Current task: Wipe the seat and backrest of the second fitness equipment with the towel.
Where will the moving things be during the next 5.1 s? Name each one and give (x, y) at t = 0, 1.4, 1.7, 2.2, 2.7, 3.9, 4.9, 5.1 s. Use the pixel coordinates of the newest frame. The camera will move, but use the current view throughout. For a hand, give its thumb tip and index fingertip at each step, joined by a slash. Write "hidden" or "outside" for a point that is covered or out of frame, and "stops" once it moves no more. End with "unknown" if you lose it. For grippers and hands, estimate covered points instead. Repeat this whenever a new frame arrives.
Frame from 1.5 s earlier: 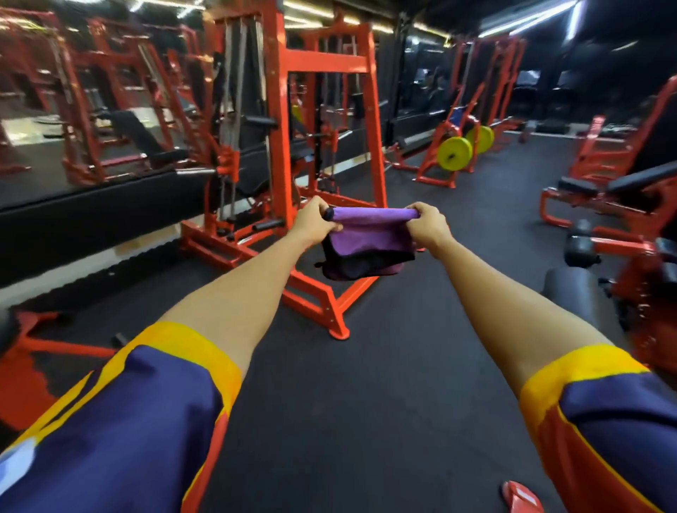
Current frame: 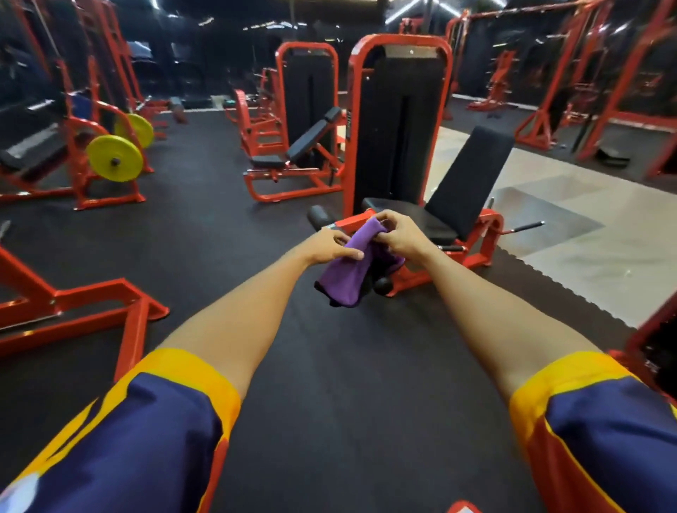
purple towel with black trim: (357, 264) (364, 217) (357, 224) (342, 231) (347, 237) (338, 229) (341, 236) (333, 229)
left hand: (362, 256)/(353, 254) (362, 207)/(364, 216) (348, 223)/(351, 226) (330, 236)/(326, 235) stops
right hand: (377, 238)/(372, 229) (363, 221)/(366, 214) (361, 224)/(357, 222) (338, 233)/(340, 225) (345, 239)/(345, 233) (336, 229)/(334, 226) (343, 239)/(338, 233) (331, 230)/(330, 226)

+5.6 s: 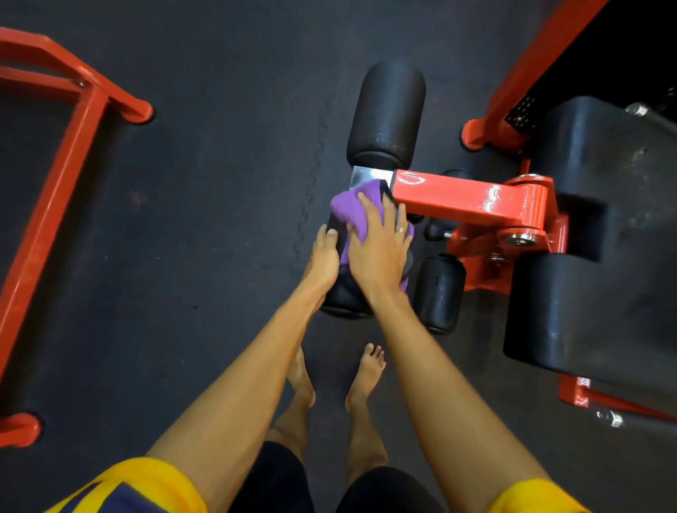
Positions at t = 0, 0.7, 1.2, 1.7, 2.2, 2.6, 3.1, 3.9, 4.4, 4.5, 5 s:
purple towel with black trim: (365, 220) (371, 211) (369, 217) (366, 246) (359, 269) (361, 257) (388, 216) (372, 229) (364, 252) (374, 214) (366, 241)
left hand: (331, 232)/(335, 227) (338, 239)/(326, 226) (341, 233)/(334, 229) (329, 225)/(342, 242) (325, 236)/(342, 251) (327, 234)/(340, 248) (323, 236)/(328, 239) (334, 236)/(329, 232) (330, 238)/(331, 242) (333, 246)/(326, 235) (323, 248)/(329, 244)
right hand: (353, 227)/(364, 196) (368, 215)/(382, 189) (353, 223)/(366, 193) (359, 257)/(370, 226) (347, 289)/(355, 250) (351, 276)/(359, 239) (391, 214)/(406, 212) (365, 240)/(375, 212) (363, 266)/(365, 235) (370, 225)/(371, 196) (353, 250)/(354, 215)

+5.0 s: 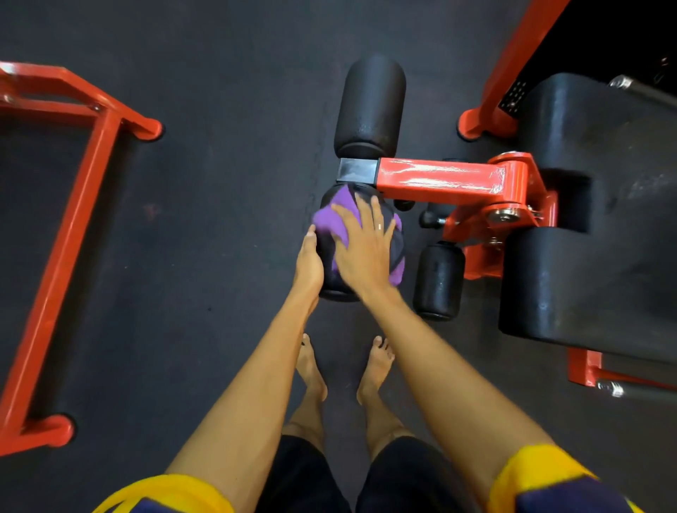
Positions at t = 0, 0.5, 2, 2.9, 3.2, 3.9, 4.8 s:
purple towel with black trim: (354, 226) (345, 283) (442, 275) (440, 285) (444, 270) (444, 261) (439, 297)
left hand: (314, 236)/(322, 233) (310, 270)/(312, 255) (423, 265)/(429, 270) (422, 268)/(423, 274) (422, 271)/(423, 275) (420, 275)/(423, 285) (411, 260)/(428, 274)
right hand: (342, 236)/(341, 202) (352, 311)/(341, 274) (429, 284)/(447, 265) (432, 299)/(444, 276) (434, 274)/(444, 253) (434, 263)/(443, 242) (431, 312)/(437, 286)

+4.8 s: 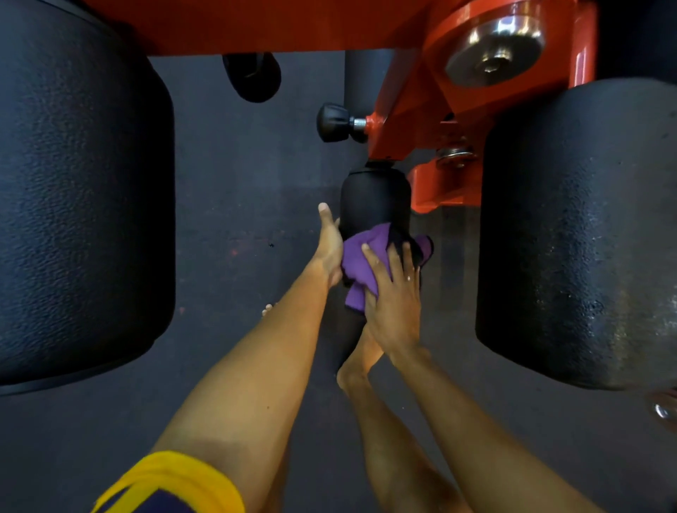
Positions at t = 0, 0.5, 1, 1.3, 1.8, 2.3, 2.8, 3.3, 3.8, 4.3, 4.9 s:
purple towel with black trim: (377, 259) (378, 267) (379, 226) (385, 222) (386, 258) (380, 263) (378, 243) (384, 225) (382, 287) (286, 355) hidden
left hand: (324, 203)/(359, 221) (320, 200)/(352, 220) (308, 208)/(340, 221) (338, 217)/(371, 223) (331, 217)/(375, 228) (319, 206)/(353, 222) (312, 211)/(352, 230) (327, 223)/(351, 234) (368, 300)/(377, 305) (254, 460)/(245, 361) unknown
right hand: (365, 285)/(371, 243) (365, 300)/(369, 255) (369, 252)/(376, 213) (376, 239)/(382, 201) (375, 284)/(382, 244) (366, 298)/(368, 252) (365, 273)/(366, 230) (363, 250)/(362, 209) (374, 295)/(391, 256) (336, 278)/(423, 218) unknown

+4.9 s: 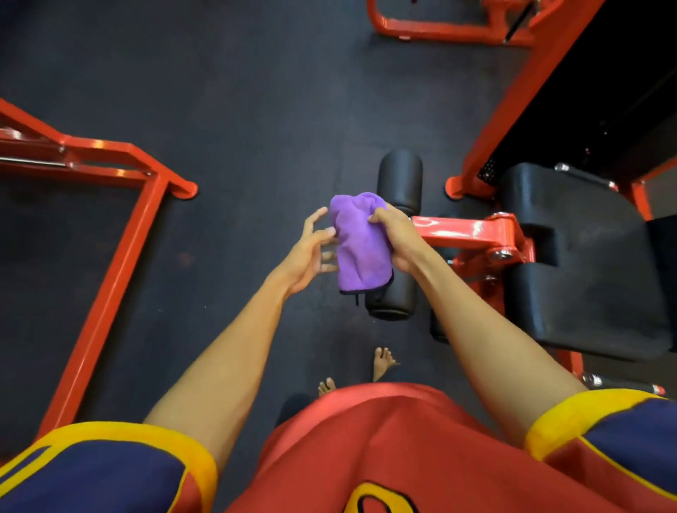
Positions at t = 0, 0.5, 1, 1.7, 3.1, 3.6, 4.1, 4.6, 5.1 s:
purple towel with black trim: (361, 242) (299, 177) (285, 118) (334, 52) (447, 70) (400, 121) (402, 160) (397, 180) (402, 160)
left hand: (336, 232)/(337, 217) (289, 168)/(277, 166) (281, 82)/(288, 93) (328, 31)/(331, 33) (459, 61)/(462, 72) (424, 123)/(403, 134) (430, 176)/(414, 172) (418, 191)/(416, 195) (417, 193)/(415, 202)
right hand: (368, 222)/(355, 208) (316, 158)/(312, 154) (318, 86)/(330, 116) (356, 47)/(358, 54) (459, 67)/(465, 91) (388, 117)/(401, 132) (421, 137)/(406, 169) (411, 187)/(383, 201) (406, 160)/(397, 172)

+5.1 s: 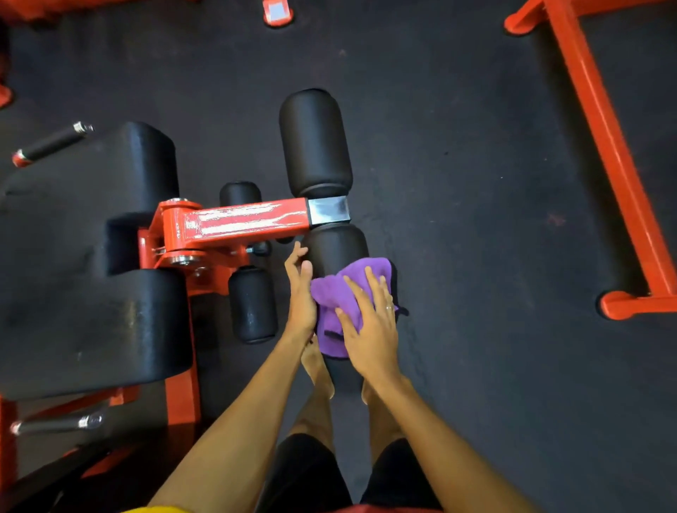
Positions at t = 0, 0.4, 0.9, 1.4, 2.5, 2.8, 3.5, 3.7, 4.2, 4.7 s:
purple towel with black trim: (349, 301) (341, 238) (339, 252) (335, 245) (341, 237) (340, 246) (343, 263) (343, 255) (341, 240) (351, 286)
left hand: (310, 264)/(310, 254) (306, 260)/(306, 249) (303, 262)/(308, 250) (310, 263)/(325, 268) (301, 261)/(328, 266) (301, 260)/(322, 261) (311, 269)/(329, 273) (309, 272)/(319, 275) (307, 268)/(310, 272) (305, 260)/(325, 275)
right hand: (341, 305)/(350, 271) (343, 222)/(354, 216) (339, 252)/(359, 226) (328, 231)/(340, 211) (326, 221)/(337, 204) (314, 242)/(326, 220) (329, 257)/(337, 230) (338, 253)/(340, 235) (335, 229)/(335, 221) (346, 281)/(347, 253)

